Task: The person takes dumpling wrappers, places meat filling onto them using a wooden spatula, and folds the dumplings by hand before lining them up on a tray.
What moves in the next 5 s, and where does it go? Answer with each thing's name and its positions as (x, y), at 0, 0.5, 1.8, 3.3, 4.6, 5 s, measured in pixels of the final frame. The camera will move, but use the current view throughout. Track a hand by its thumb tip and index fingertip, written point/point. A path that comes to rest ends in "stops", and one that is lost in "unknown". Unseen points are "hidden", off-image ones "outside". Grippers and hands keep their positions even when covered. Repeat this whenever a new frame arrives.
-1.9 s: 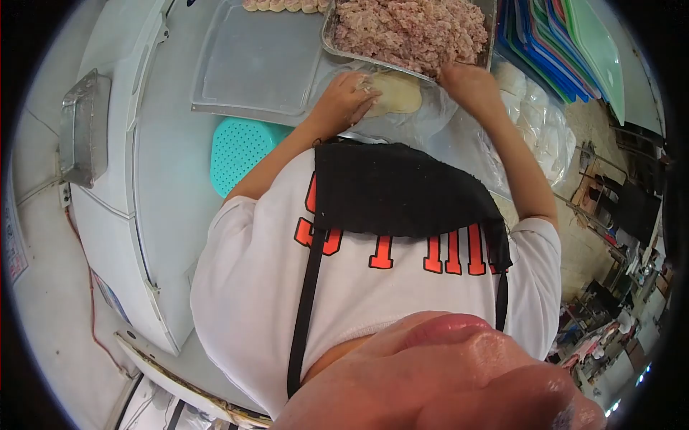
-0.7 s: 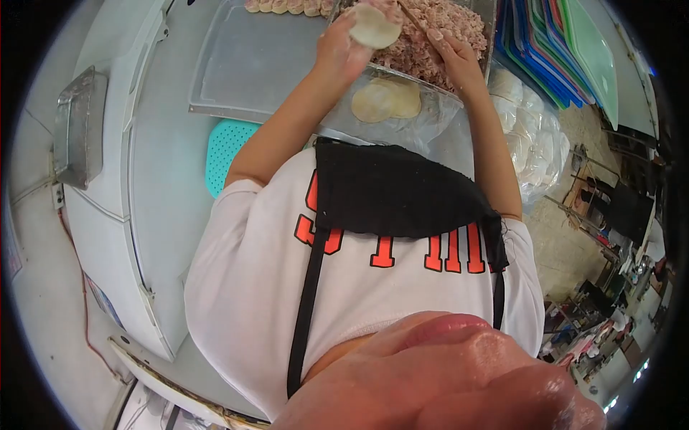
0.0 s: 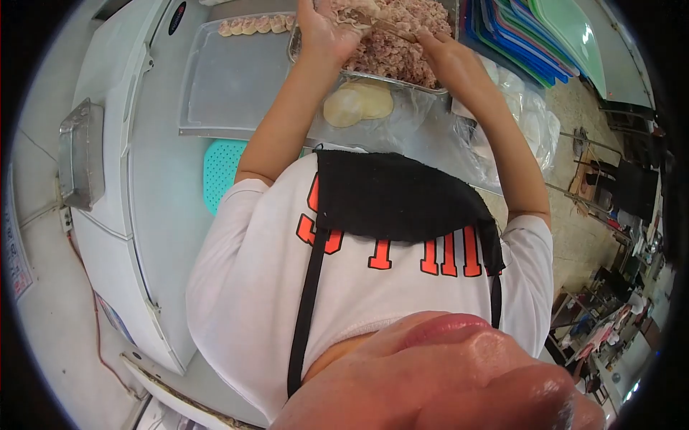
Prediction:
wooden spatula: (388, 27) (425, 58) (414, 41) (393, 31) (434, 83) (436, 84)
round dumpling wrapper: (350, 15) (298, 29) (372, 37) (209, 43) (217, 31) (217, 31)
round dumpling wrapper: (343, 107) (343, 107) (343, 107) (343, 107) (356, 99) (356, 103)
left hand: outside (298, 19)/outside (385, 49)/(376, 29) (217, 48)/(206, 36) (361, 112)/(362, 96) (365, 110)/(368, 99)
right hand: (433, 49)/(427, 34) (440, 69)/(440, 69) (445, 57)/(441, 46) (405, 59)/(395, 60) (458, 82)/(465, 86) (456, 88)/(462, 88)

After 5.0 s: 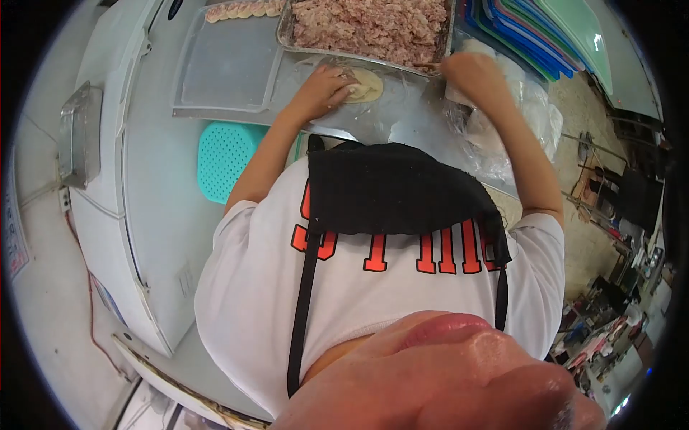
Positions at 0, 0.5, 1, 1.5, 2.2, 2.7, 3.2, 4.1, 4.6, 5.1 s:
wooden spatula: (425, 64) (416, 64) (420, 66) (371, 11) (368, 13) (441, 44) (417, 19) (411, 26) (399, 16) (333, 15)
round dumpling wrapper: (344, 85) (334, 61) (321, 41) (335, 6) outside (305, 5) (353, 13) (347, 19) (355, 11) (297, 16)
left hand: (351, 92)/(356, 80) (319, 53)/(330, 44) (311, 37)/(313, 28) outside outside outside (360, 28)/(350, 1) (363, 31)/(350, 11) (376, 23)/(370, 6) (316, 29)/(318, 3)
right hand: (446, 69)/(453, 70) (439, 65)/(444, 67) (440, 68)/(450, 76) (392, 32)/(392, 21) (414, 28)/(408, 18) (466, 48)/(473, 49) (455, 33)/(447, 41) (449, 32)/(443, 21) (447, 30)/(444, 16) (389, 25)/(383, 14)

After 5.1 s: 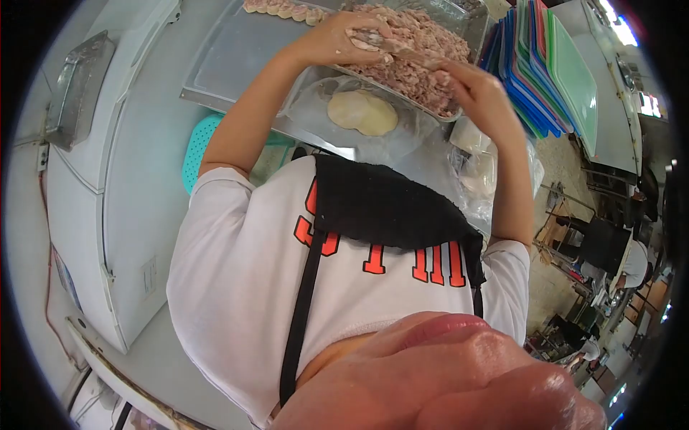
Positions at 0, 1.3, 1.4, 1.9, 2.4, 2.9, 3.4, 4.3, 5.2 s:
wooden spatula: (401, 52) (406, 41) (407, 42) (394, 44) (386, 46) (391, 50) (433, 81) (441, 102) (435, 113)
round dumpling wrapper: (366, 40) (238, 0) (238, 0) (241, 1) outside (237, 3) stops
round dumpling wrapper: (348, 110) (348, 110) (348, 110) (348, 110) (348, 110) (348, 110) (348, 110) (352, 108) (345, 93)
left hand: (379, 58)/(387, 34) (240, 6)/outside (239, 5)/outside (235, 7)/outside (243, 1)/outside (233, 3)/outside (205, 46)/(200, 31) (351, 101)/(350, 95) (338, 85)/(347, 86)
right hand: (447, 79)/(442, 66) (410, 72)/(409, 69) (410, 72)/(408, 69) (393, 73)/(392, 74) (387, 72)/(388, 72) (392, 74)/(391, 75) (459, 97)/(462, 99) (456, 104)/(464, 107) (452, 120)/(457, 123)

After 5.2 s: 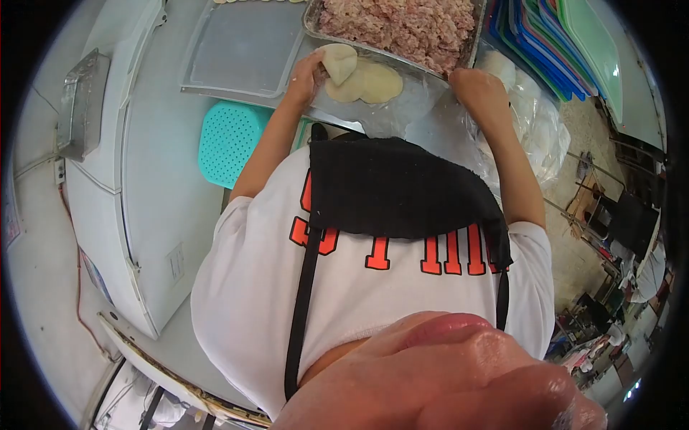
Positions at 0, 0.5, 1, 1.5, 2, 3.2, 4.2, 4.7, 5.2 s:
wooden spatula: (439, 73) (412, 40) (379, 6) (403, 18) (461, 23) (444, 30) (406, 45) (431, 63) (458, 66)
round dumpling wrapper: (339, 62) (328, 80) (327, 10) outside outside (396, 13) (272, 12) (306, 3) (302, 5)
left hand: (329, 56)/(341, 55) (322, 70)/(333, 68) outside outside outside (408, 38)/(412, 14) (272, 21)/outside (306, 11)/outside (294, 17)/outside
right hand: (458, 80)/(466, 83) (374, 26)/(387, 27) (390, 19)/(388, 26) (436, 49)/(436, 38) (478, 35)/(469, 31) (469, 58)/(465, 42) (414, 71)/(416, 67) (442, 98)/(439, 93) (489, 76)/(494, 79)

